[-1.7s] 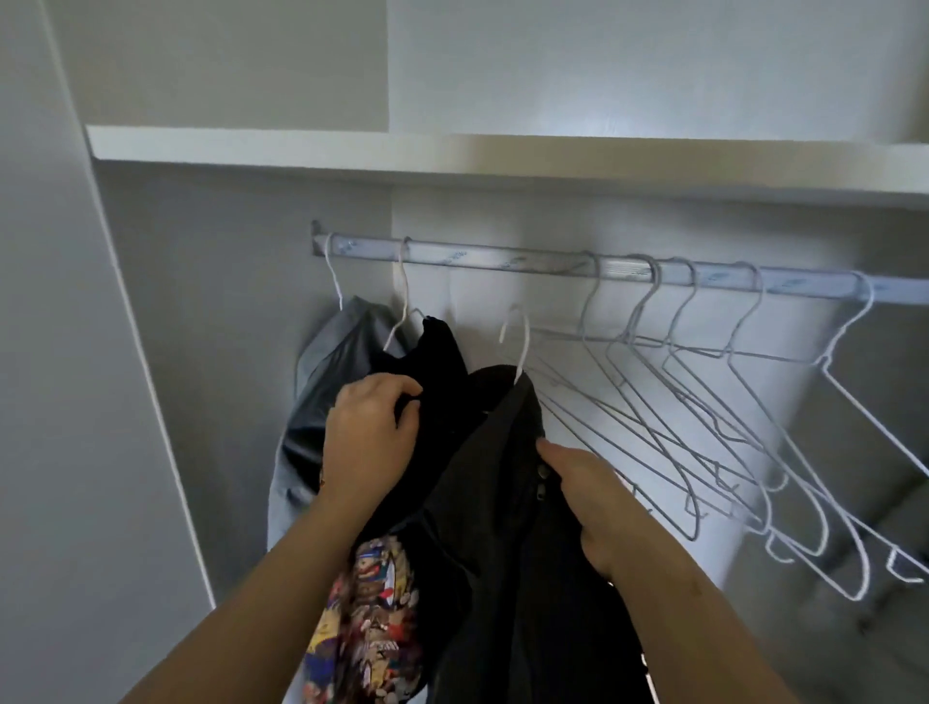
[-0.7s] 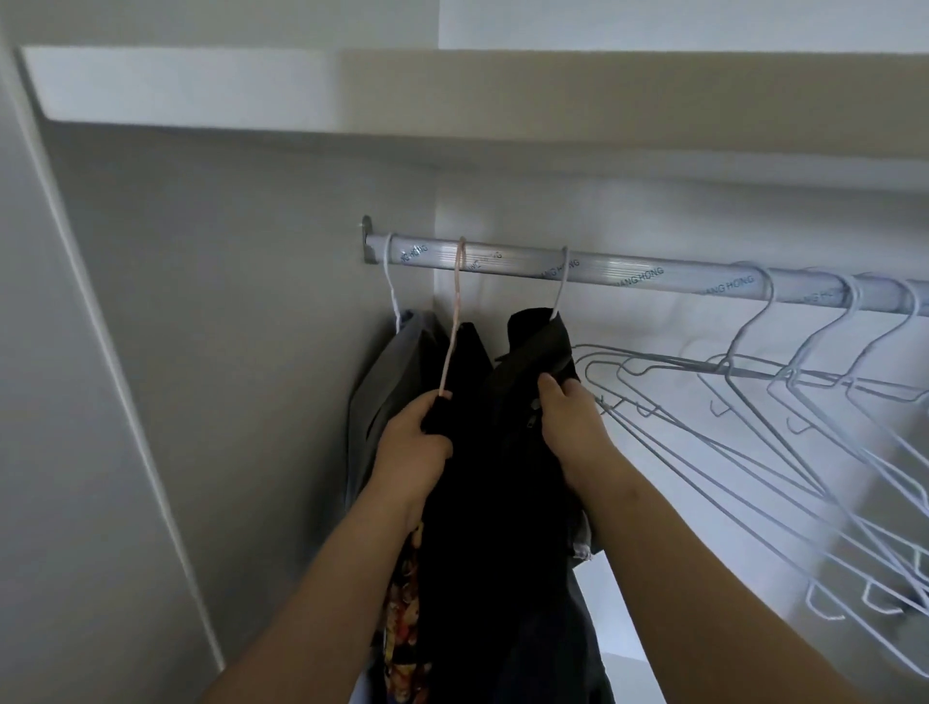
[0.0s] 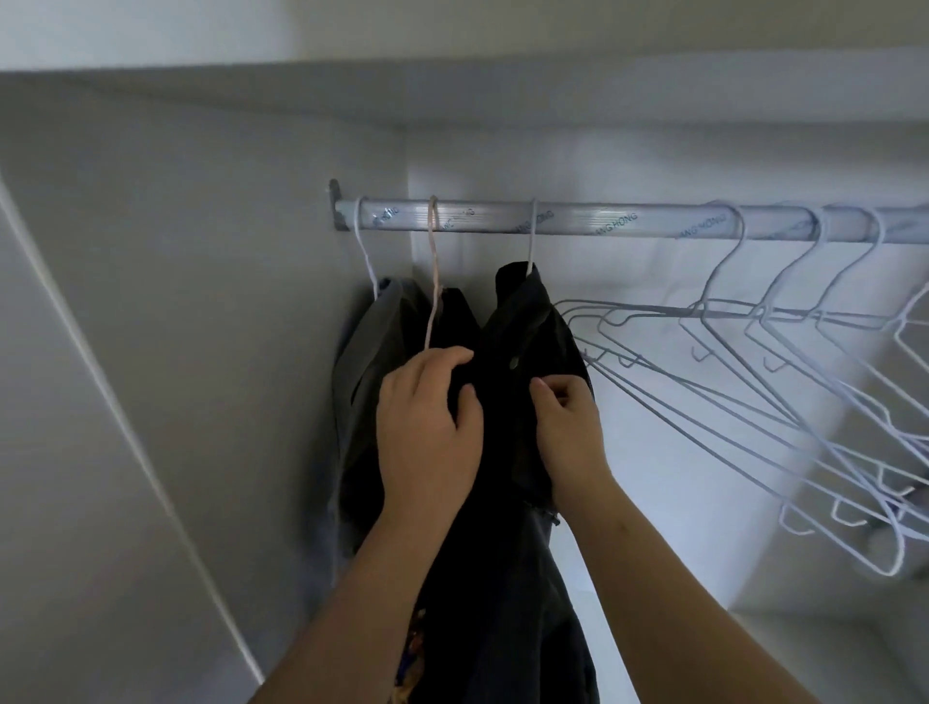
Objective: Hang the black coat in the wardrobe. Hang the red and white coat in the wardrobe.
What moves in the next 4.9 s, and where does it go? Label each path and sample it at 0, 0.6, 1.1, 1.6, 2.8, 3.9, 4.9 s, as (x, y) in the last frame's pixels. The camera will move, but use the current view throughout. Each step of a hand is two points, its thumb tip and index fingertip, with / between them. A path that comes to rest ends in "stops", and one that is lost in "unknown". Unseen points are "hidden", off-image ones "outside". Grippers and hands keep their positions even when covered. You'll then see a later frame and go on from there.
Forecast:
left hand: (463, 387)/(466, 349) outside unknown
right hand: (533, 378)/(530, 383) outside unknown

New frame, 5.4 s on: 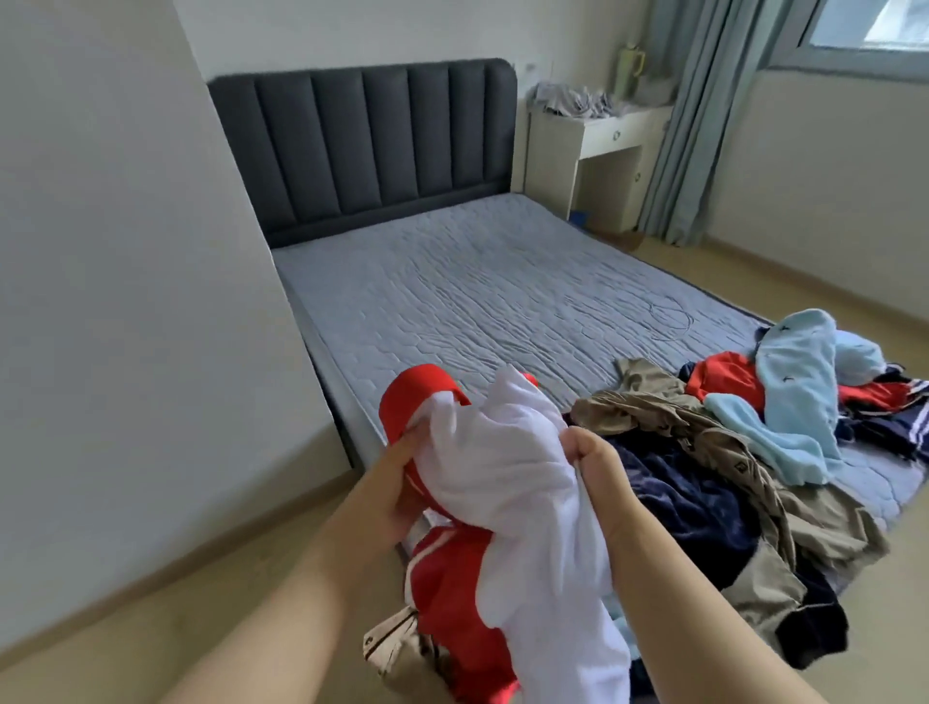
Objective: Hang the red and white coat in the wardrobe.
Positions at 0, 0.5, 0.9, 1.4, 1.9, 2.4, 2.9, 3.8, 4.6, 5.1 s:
red and white coat: (508, 537) (39, 702) outside hidden hidden hidden hidden hidden hidden hidden
left hand: (433, 421)/(457, 425) outside unknown
right hand: (551, 459)/(584, 462) (139, 534)/(126, 548) outside unknown

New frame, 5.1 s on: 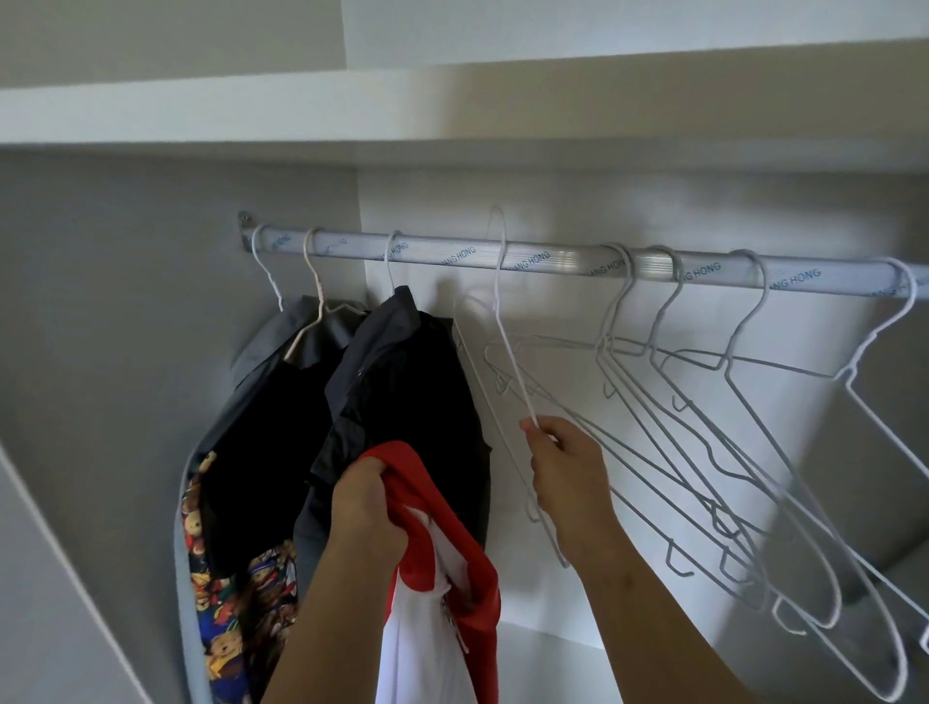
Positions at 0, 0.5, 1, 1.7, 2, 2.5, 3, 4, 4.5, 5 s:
red and white coat: (436, 581) (468, 614) (543, 689) outside outside outside outside outside outside outside
white wire hanger: (508, 385) (506, 485) (591, 584) outside outside outside outside (624, 679) outside outside
left hand: (393, 458)/(405, 454) (449, 463)/(436, 417) (553, 530)/(577, 487) (539, 553)/(536, 545) (489, 561)/(483, 558) (429, 555)/(428, 559) (557, 615)/(558, 622) (544, 622)/(537, 626) (549, 615)/(551, 622) (566, 603)/(573, 611)
right hand: (526, 420)/(511, 436) (532, 606)/(587, 639) (609, 676)/outside (601, 664)/(626, 696) (652, 664)/outside outside (634, 699)/outside outside outside outside/(654, 694)

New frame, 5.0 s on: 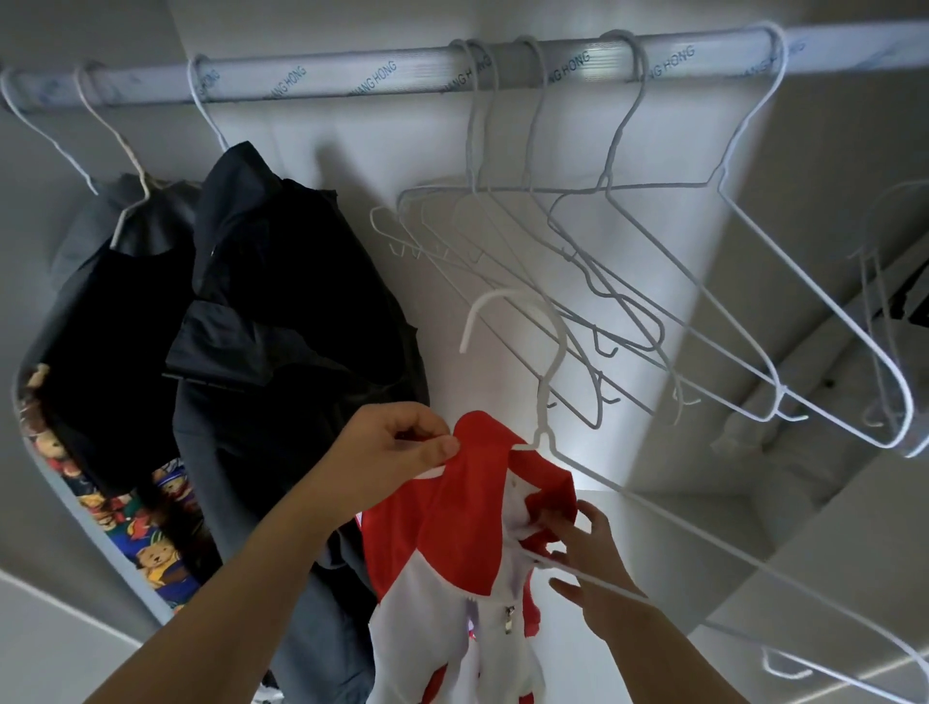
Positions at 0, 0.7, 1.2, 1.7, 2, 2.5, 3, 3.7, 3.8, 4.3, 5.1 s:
red and white coat: (457, 566) (445, 546) (446, 577) (450, 569) (452, 580) (442, 570) (461, 582) (449, 575) (452, 575) (490, 595) (521, 588)
white wire hanger: (559, 501) (460, 459) (436, 491) (419, 475) (421, 486) (409, 491) (415, 509) (426, 504) (417, 496) (488, 516) (572, 502)
left hand: (455, 439)/(458, 442) (362, 421)/(364, 426) (411, 430)/(420, 436) (396, 401)/(405, 421) (407, 426)/(410, 453) (411, 441)/(413, 459) (448, 491)/(443, 480) (479, 471)/(469, 459) (475, 467)/(465, 453) (506, 487)/(495, 472) (496, 457)/(465, 458)
right hand: (537, 513)/(558, 502) (577, 516)/(568, 513) (567, 512)/(562, 507) (563, 511)/(565, 504) (568, 528)/(565, 516) (583, 524)/(587, 513) (630, 502)/(616, 481) (560, 489)/(550, 493) (576, 475)/(578, 455) (584, 457)/(577, 498) (627, 452)/(617, 495)

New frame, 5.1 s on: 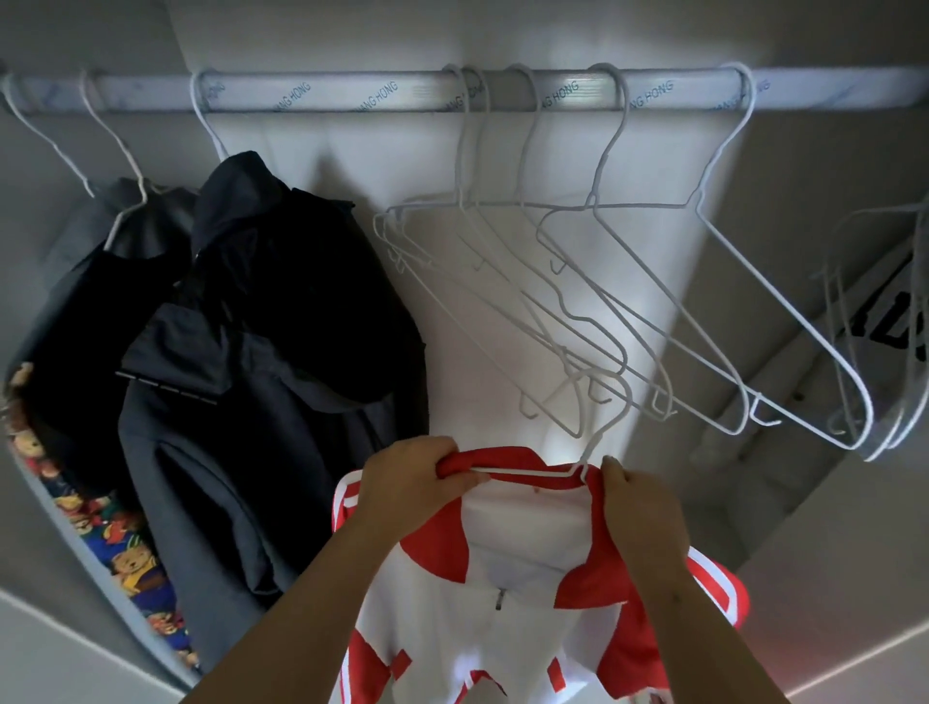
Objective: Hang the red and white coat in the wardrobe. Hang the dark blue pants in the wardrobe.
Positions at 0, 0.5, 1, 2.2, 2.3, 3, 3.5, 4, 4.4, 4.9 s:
black coat: (264, 399) (264, 399) (264, 399) (208, 353) (203, 369) (134, 479) (134, 479) hidden hidden hidden
red and white coat: (508, 588) (490, 555) (378, 444) (269, 392) (266, 403) (263, 486) (263, 486) hidden hidden hidden
white wire hanger: (559, 501) (493, 468) (337, 298) (239, 201) (228, 206) (213, 244) hidden hidden hidden hidden
left hand: (484, 460)/(454, 462) (439, 421)/(440, 407) (347, 289)/(353, 275) (210, 277)/(228, 235) (217, 291)/(233, 254) (292, 661)/(308, 611) outside unknown
right hand: (609, 456)/(599, 498) (513, 437)/(499, 464) (413, 325)/(387, 344) (308, 266)/(319, 259) (308, 283)/(319, 284) (363, 676)/(360, 680) outside unknown

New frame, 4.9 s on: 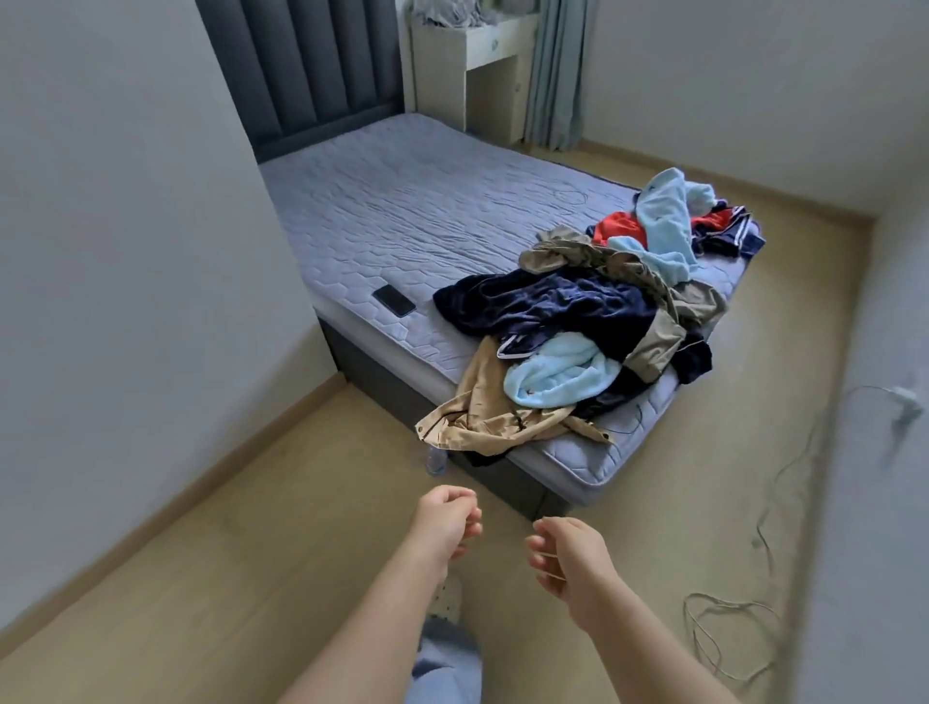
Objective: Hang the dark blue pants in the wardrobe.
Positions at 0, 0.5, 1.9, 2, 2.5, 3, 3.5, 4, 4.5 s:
dark blue velvet pants: (552, 308) (552, 308) (567, 303) (570, 297) (583, 270) (575, 269) (553, 295) (557, 309) (569, 310)
left hand: (469, 498)/(479, 496) (487, 359)/(495, 356) (585, 323)/(589, 321) (582, 324)/(586, 320) (580, 270)/(584, 285) (553, 261)/(564, 246) (573, 266)/(576, 252) (525, 286)/(508, 308) (555, 259)/(566, 238)
right hand: (537, 534)/(535, 531) (526, 390)/(527, 381) (628, 306)/(628, 306) (629, 301)/(627, 301) (627, 263)/(625, 260) (592, 233)/(591, 253) (552, 267)/(546, 273) (588, 269)/(580, 257) (585, 243)/(579, 230)

